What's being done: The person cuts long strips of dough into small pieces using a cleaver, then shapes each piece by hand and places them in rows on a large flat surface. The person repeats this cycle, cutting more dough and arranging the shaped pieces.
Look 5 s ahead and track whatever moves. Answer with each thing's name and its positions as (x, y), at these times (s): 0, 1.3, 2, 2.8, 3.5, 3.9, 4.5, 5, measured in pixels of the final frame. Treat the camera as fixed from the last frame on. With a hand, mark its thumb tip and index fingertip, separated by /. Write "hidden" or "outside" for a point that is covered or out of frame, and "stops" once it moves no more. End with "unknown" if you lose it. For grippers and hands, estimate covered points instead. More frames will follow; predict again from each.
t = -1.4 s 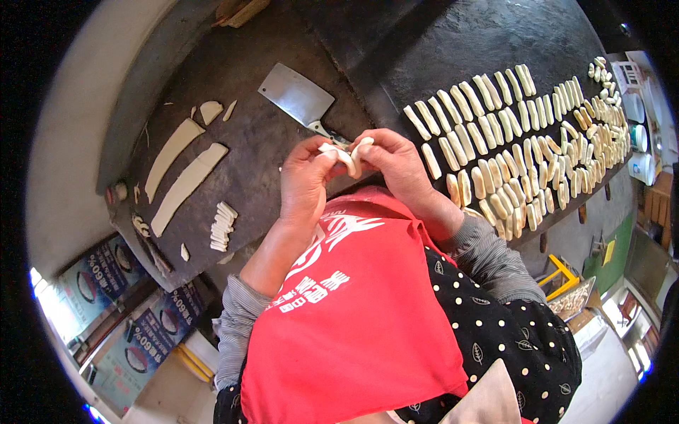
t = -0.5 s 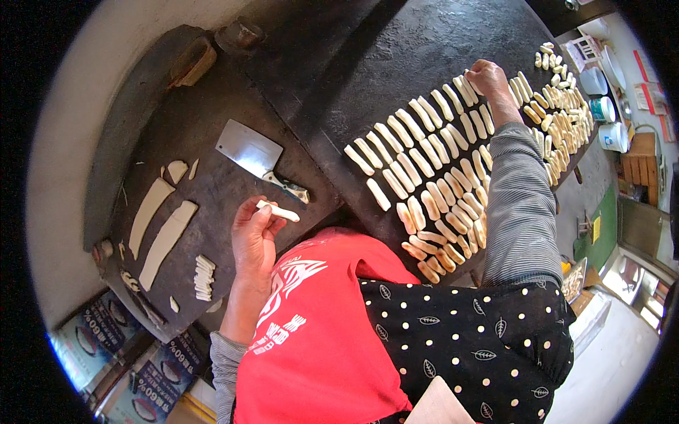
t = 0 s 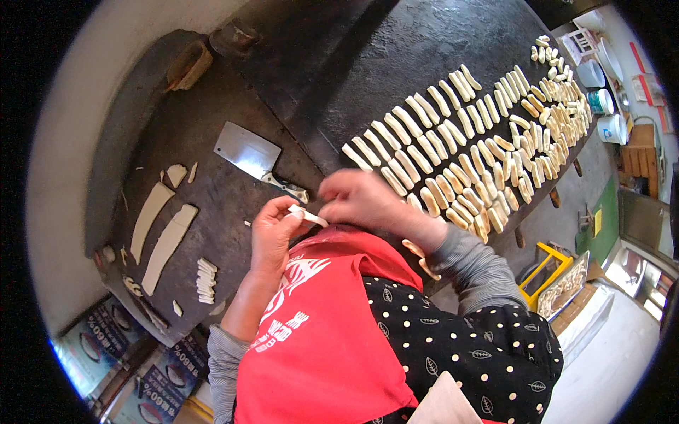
raw dough stick: (308, 216) (479, 76) hidden hidden hidden hidden hidden hidden
bunch of raw dough sticks: (207, 266) (207, 266) (212, 260) (228, 260) (233, 261) (241, 251) (242, 251) (237, 259)
small bunch of raw dough sticks: hidden hidden (208, 272) (208, 272) (208, 272) (213, 261) (225, 257) (222, 265)
left hand: (297, 213)/(296, 203) (240, 253)/(242, 249) (214, 265)/(204, 267) (237, 261)/(231, 250) (212, 266)/(203, 257) (215, 262)/(211, 262) (228, 263)/(221, 252) (223, 269)/(215, 257)
right hand: (331, 207)/(332, 191) (480, 95)/(483, 90) (308, 229)/(312, 219) (293, 242)/(299, 231) (231, 237)/(235, 236) (243, 226)/(245, 225) (244, 229)/(247, 225) (235, 232)/(240, 228)

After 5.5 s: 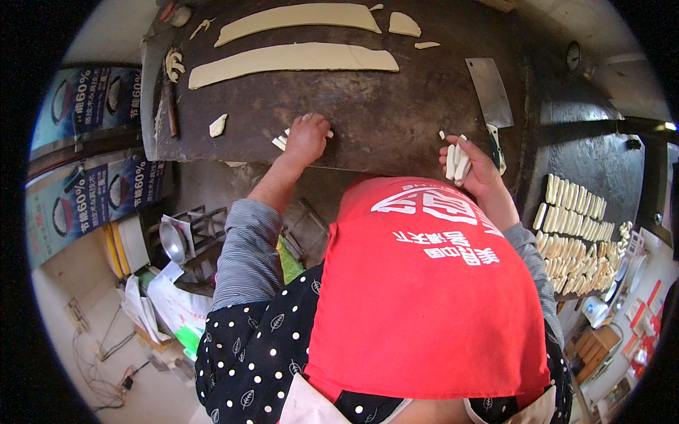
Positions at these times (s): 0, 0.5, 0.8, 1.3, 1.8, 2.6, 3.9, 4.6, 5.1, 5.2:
bunch of raw dough sticks: (457, 161) (464, 162) (470, 157) (477, 168) (461, 254) (452, 377) (503, 392) (561, 360) (590, 339) (594, 333)
small bunch of raw dough sticks: (318, 130) (396, 117) (462, 160) (471, 173) (454, 242) hidden hidden hidden hidden hidden
raw dough stick: hidden hidden hidden hidden hidden (460, 358) (531, 365) (560, 346) (591, 323) (593, 319)
left hand: (322, 133)/(325, 127) (392, 114)/(401, 103) (453, 170)/(464, 143) (459, 182)/(474, 159) (443, 238)/(451, 237) (463, 350)/(463, 348) (528, 365)/(530, 358) (558, 344)/(558, 341) (589, 321)/(588, 316) (592, 317)/(590, 312)
right hand: (461, 139)/(449, 138) (468, 146)/(459, 137) (458, 161)/(458, 146) (466, 176)/(471, 159) (459, 242)/(466, 237) (459, 378)/(465, 372) (509, 394)/(510, 389) (566, 358)/(566, 355) (594, 335)/(594, 332) (599, 330)/(598, 326)

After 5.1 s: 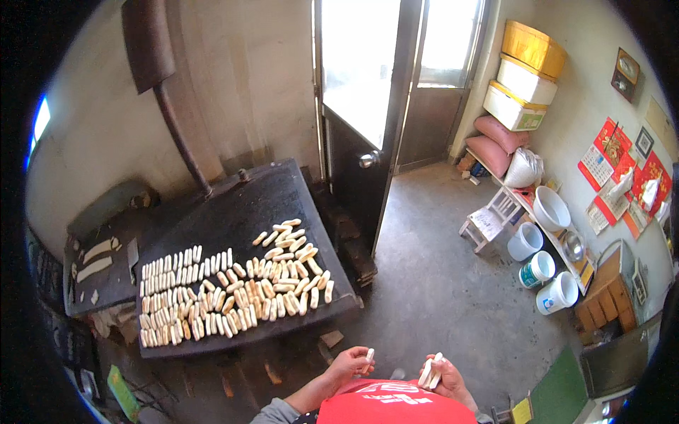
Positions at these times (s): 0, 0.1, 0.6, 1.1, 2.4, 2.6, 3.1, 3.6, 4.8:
bunch of raw dough sticks: (431, 372) (435, 358) (454, 300) (441, 276) (397, 254) (400, 254) (366, 240) (346, 247) (367, 241)
raw dough stick: (369, 358) (370, 352) (387, 323) (361, 291) (232, 257) stops
left hand: (370, 358)/(373, 353) (372, 350)/(373, 346) (385, 322)/(384, 316) (359, 294)/(358, 288) (234, 263)/(232, 262) (237, 260)/(235, 259) (338, 247)/(331, 239) (333, 251)/(332, 246) (221, 246)/(215, 243)
right hand: (433, 362)/(430, 357) (436, 347)/(432, 343) (453, 290)/(447, 289) (438, 265)/(433, 266) (392, 241)/(389, 244) (395, 243)/(392, 244) (361, 231)/(360, 230) (338, 242)/(336, 241) (361, 229)/(359, 233)

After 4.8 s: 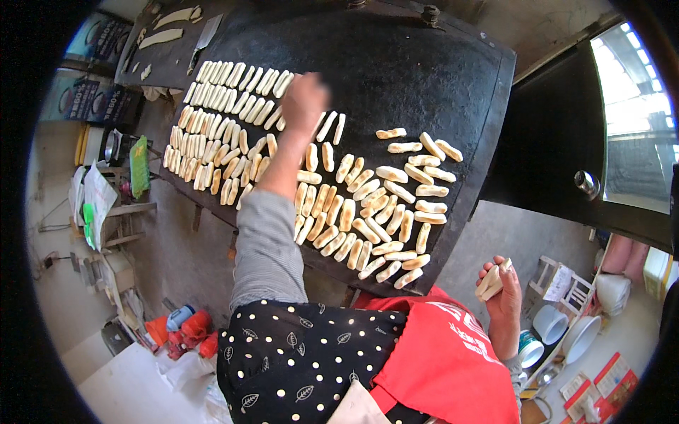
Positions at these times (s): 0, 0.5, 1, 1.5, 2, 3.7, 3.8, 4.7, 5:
bunch of raw dough sticks: (492, 281) (469, 284) (464, 282) (483, 280) (472, 282) (488, 281) stops
raw dough stick: hidden (475, 270) (468, 267) (443, 243) (465, 266) (300, 90) stops
raw dough stick: hidden hidden hidden hidden hidden (482, 266) (480, 265) (313, 79) (311, 82)
left hand: (326, 94)/(320, 84) (471, 274)/(475, 267) (463, 271)/(471, 262) (442, 232)/(448, 226) (455, 278)/(469, 260) (382, 138)/(384, 121) (415, 172)/(419, 148) (308, 86)/(308, 83) (307, 90)/(305, 85)
right hand: (504, 265)/(498, 257) (481, 265)/(474, 250) (477, 264)/(469, 248) (499, 258)/(487, 249) (464, 269)/(462, 263) (496, 262)/(488, 263) (495, 261)/(486, 262) (488, 264)/(481, 261) (488, 265)/(483, 260)

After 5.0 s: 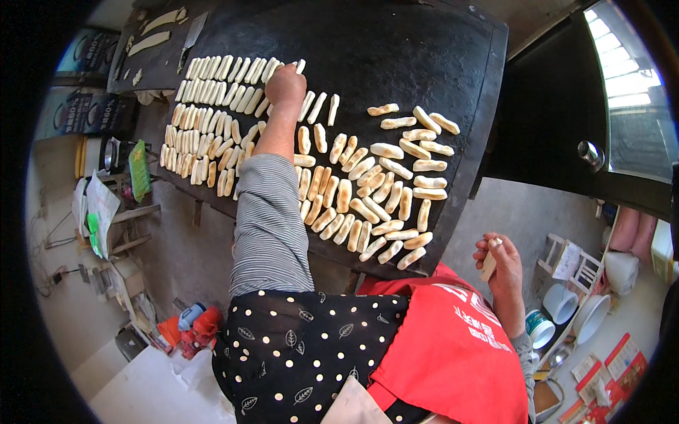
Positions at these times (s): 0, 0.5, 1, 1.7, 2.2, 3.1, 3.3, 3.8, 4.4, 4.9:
bunch of raw dough sticks: (490, 260) (481, 262) (487, 265) (483, 260) (490, 254) (483, 287) hidden hidden hidden hidden
raw dough stick: hidden (483, 245) (431, 189) (313, 67) (304, 72) stops
raw dough stick: hidden hidden hidden hidden hidden (474, 281) (426, 228) (314, 68) (314, 76) (314, 76)
raw dough stick: hidden hidden hidden hidden hidden hidden (488, 289) (490, 273) (492, 262) (479, 229)
left hand: (296, 75)/(294, 70) (478, 256)/(482, 242) (429, 183)/(429, 175) (306, 69)/(309, 65) (460, 230)/(463, 214) (466, 281)/(469, 273) (423, 223)/(424, 216) (309, 76)/(309, 75) (364, 91)/(353, 83) (471, 233)/(474, 226)
right hand: (494, 241)/(488, 236) (490, 244)/(483, 224) (490, 244)/(484, 231) (491, 251)/(486, 234) (501, 248)/(500, 225) (487, 285)/(482, 278) (491, 275)/(487, 271) (494, 264)/(491, 260) (500, 256)/(495, 250) (491, 243)/(487, 228)

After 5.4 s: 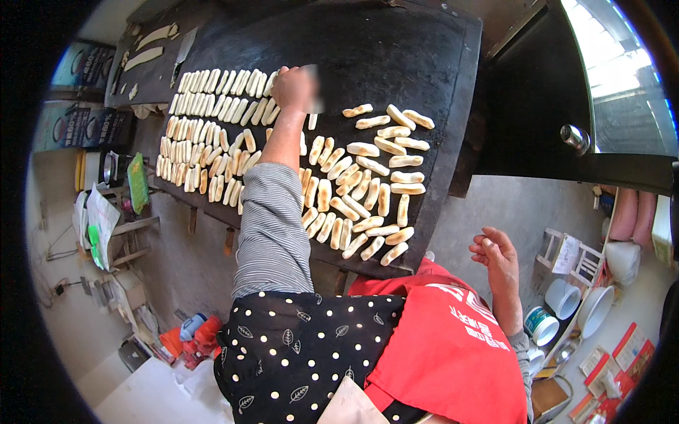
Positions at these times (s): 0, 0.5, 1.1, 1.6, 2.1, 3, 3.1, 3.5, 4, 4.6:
browned dough stick: (372, 122) (372, 122) (372, 122) (364, 122) (356, 123) (352, 128) (352, 130) (352, 129) (352, 128) hidden
browned dough stick: (394, 131) (394, 131) (394, 131) (397, 130) (386, 131) (371, 132) (377, 137) (379, 143) (377, 140) (373, 145)
browned dough stick: (400, 117) (400, 117) (400, 117) (402, 119) (396, 139) stops
left hand: (306, 79)/(302, 77) (309, 102)/(303, 102) (301, 115)/(298, 115) (393, 125)/(394, 104) (370, 135)/(375, 127) (368, 145)/(364, 137) (375, 152)/(372, 143) (373, 153)/(368, 146) (371, 146)/(365, 145) (355, 116)/(357, 100)

